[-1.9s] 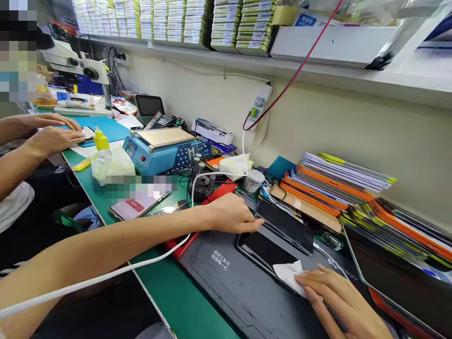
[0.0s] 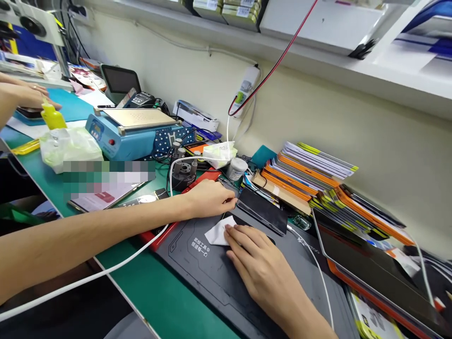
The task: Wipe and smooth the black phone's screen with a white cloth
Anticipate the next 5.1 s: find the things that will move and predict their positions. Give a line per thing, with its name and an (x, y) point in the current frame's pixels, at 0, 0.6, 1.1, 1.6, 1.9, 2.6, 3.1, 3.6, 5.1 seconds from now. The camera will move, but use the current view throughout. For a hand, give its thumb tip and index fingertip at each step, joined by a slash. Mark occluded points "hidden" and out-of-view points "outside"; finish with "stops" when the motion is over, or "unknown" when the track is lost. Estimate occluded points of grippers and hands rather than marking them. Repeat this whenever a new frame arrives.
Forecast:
white cloth: (221, 232) (219, 233) (232, 223) (232, 222) (224, 213) (286, 251) stops
left hand: (235, 198)/(222, 203) (235, 200)/(224, 205) (233, 197)/(224, 201) (230, 195)/(222, 199) (231, 193)/(222, 199) (230, 247)/(241, 227) (231, 248)/(243, 230) (232, 251)/(244, 234) (228, 247)/(244, 239)
right hand: (233, 248)/(222, 235) (230, 253)/(222, 237) (242, 236)/(231, 228) (245, 231)/(233, 220) (230, 220)/(222, 212) (289, 251)/(284, 249) (281, 269)/(273, 254) (277, 276)/(270, 269) (278, 278)/(271, 267)

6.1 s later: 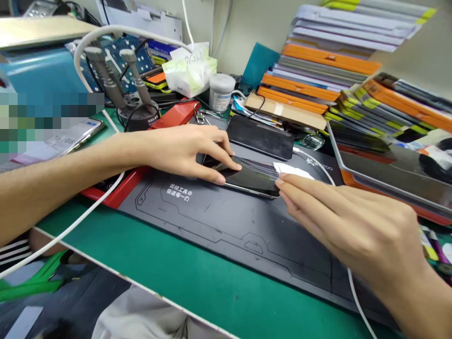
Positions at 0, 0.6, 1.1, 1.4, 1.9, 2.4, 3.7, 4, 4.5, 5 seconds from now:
white cloth: (294, 173) (294, 173) (294, 173) (306, 181) (318, 179) (309, 167) stops
left hand: (221, 180)/(241, 171) (222, 178)/(239, 172) (227, 165)/(244, 163) (226, 170)/(242, 166) (222, 179)/(241, 169) (221, 182)/(241, 170) (224, 184)/(241, 171) (224, 184)/(241, 172) stops
right hand: (288, 200)/(281, 190) (286, 198)/(283, 184) (283, 186)/(280, 161) (294, 190)/(289, 167) (306, 179)/(298, 163) (276, 198)/(276, 163) (275, 197)/(276, 171) (273, 197)/(273, 169) (283, 205)/(276, 183) (275, 204)/(272, 181)

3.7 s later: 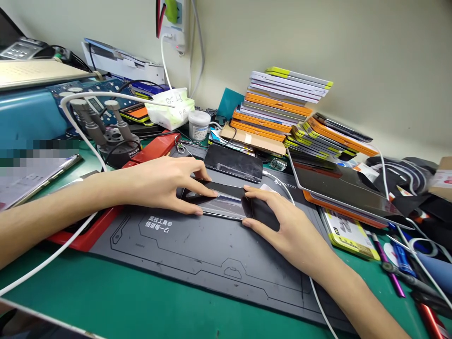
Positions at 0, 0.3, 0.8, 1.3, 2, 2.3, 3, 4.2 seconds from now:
right hand: (247, 219)/(246, 194) (245, 219)/(244, 193) (254, 226)/(247, 205) (246, 226)/(243, 203) (244, 222)/(248, 193) (247, 221)/(250, 195) (245, 221)/(244, 192) (249, 217)/(246, 193)

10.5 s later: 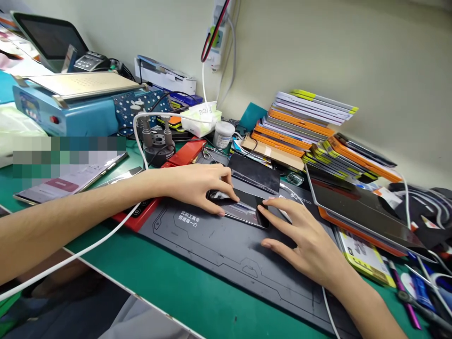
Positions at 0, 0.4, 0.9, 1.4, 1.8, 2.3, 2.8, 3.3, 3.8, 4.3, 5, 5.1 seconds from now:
white cloth: (287, 212) (287, 212) (287, 212) (287, 212) (287, 212) (287, 212) (287, 212) (286, 206) (266, 210) (257, 197) (247, 201) (251, 203)
left hand: (222, 213)/(237, 199) (223, 212)/(240, 198) (223, 214)/(244, 187) (224, 218)/(246, 188) (225, 214)/(249, 188) (224, 212)/(245, 191) (228, 209)/(243, 184) (223, 173)/(226, 176) (221, 171)/(218, 175) (220, 171)/(218, 173) (219, 172)/(215, 175) (219, 172)/(215, 176)
right hand: (264, 237)/(258, 208) (270, 240)/(260, 221) (270, 243)/(260, 226) (274, 226)/(261, 218) (275, 216)/(259, 198) (268, 238)/(256, 209) (281, 237)/(267, 220) (292, 212)/(289, 212) (267, 222)/(261, 204) (249, 225)/(244, 195) (245, 211)/(237, 196) (248, 213)/(239, 202)

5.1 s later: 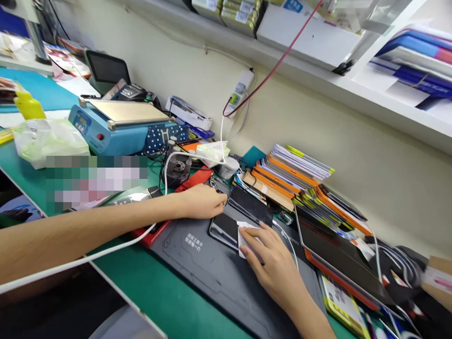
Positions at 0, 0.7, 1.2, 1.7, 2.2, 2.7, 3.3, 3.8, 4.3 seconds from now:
white cloth: (246, 238) (245, 250) (235, 229) (230, 228) (224, 221) (222, 220) (228, 227) (224, 223) (218, 230)
left hand: (221, 205)/(217, 207) (216, 203)/(218, 210) (216, 201)/(218, 210) (215, 200)/(218, 210) stops
right hand: (244, 247)/(237, 235) (249, 250)/(238, 241) (236, 239)/(230, 225) (232, 231)/(226, 221) (224, 226)/(218, 217) (225, 223)/(216, 214) (228, 226)/(217, 214) (223, 230)/(212, 218) (220, 239)/(210, 226)

